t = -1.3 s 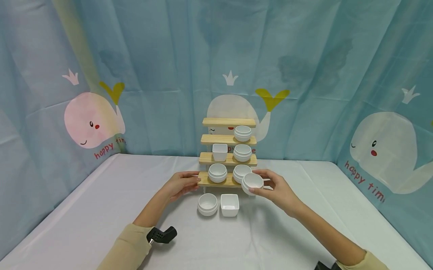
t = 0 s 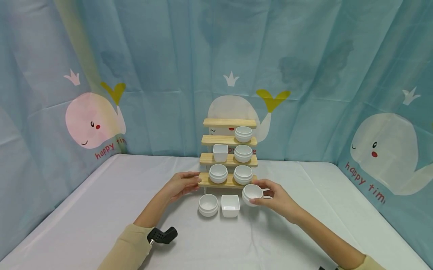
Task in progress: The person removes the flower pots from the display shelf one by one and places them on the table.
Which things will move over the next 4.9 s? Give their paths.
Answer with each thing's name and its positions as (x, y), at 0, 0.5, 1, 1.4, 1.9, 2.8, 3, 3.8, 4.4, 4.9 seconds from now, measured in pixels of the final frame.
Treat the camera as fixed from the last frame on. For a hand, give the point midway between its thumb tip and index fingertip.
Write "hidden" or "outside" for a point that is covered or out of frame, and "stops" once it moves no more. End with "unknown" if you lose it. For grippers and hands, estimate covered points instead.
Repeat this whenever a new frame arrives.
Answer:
round white ceramic flower pot: (252, 195) (252, 200) (252, 203) (252, 206) stops
right hand: (247, 193) (246, 199) (246, 203) (246, 205) (246, 208) (247, 207) (248, 205) (254, 196) (258, 189) (263, 181)

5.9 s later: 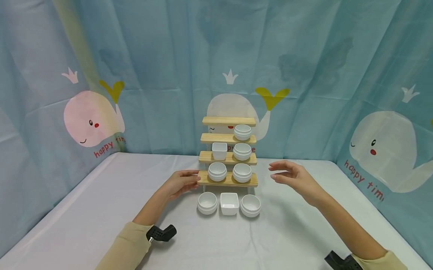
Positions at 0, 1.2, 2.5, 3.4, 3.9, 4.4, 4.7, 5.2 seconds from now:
right hand: (267, 172) (266, 163) (261, 150) (258, 143) (255, 139) (254, 136) (253, 133) (250, 130)

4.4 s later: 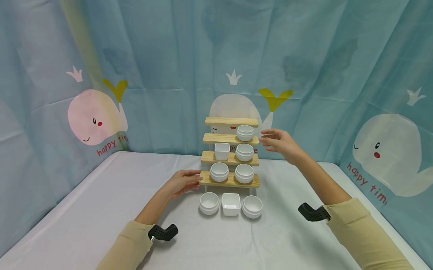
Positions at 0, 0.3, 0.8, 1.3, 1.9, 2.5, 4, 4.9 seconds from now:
right hand: (257, 136) (256, 134) (253, 131) (249, 129) (246, 129) stops

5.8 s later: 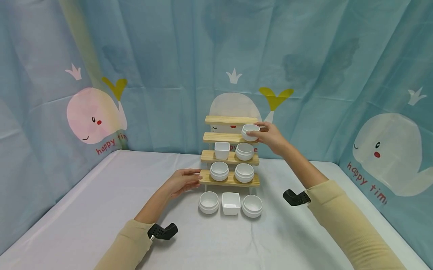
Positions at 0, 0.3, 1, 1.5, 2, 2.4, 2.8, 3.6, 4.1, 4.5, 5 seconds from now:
round white ceramic flower pot: (250, 133) (252, 133) (253, 135) (256, 136) (260, 138) (263, 140) (266, 143) (270, 148) (272, 154) (274, 158) (274, 162)
right hand: (247, 128) (249, 129) (249, 132) (252, 133) (256, 134) (260, 137) (262, 140) (266, 146) (268, 151) (270, 156) (271, 160)

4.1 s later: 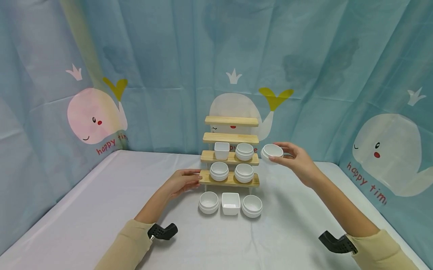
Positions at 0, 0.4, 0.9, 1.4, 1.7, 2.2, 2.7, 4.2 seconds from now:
round white ceramic flower pot: (272, 154) (273, 158) (274, 162) (276, 166) (276, 169) (277, 173) (278, 178) (279, 191)
right hand: (268, 152) (270, 156) (271, 160) (272, 164) (272, 166) (273, 171) (274, 176) (275, 189)

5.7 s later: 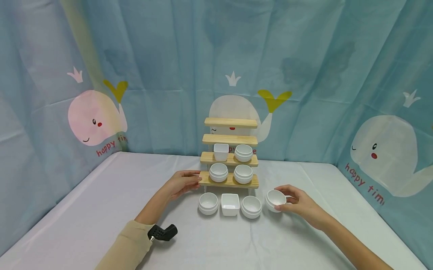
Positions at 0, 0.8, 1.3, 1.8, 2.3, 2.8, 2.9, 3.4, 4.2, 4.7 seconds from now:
right hand: (271, 200) (270, 205) (270, 208) (271, 208) (273, 205) (276, 200) (277, 198) (281, 192) (288, 184) (290, 180)

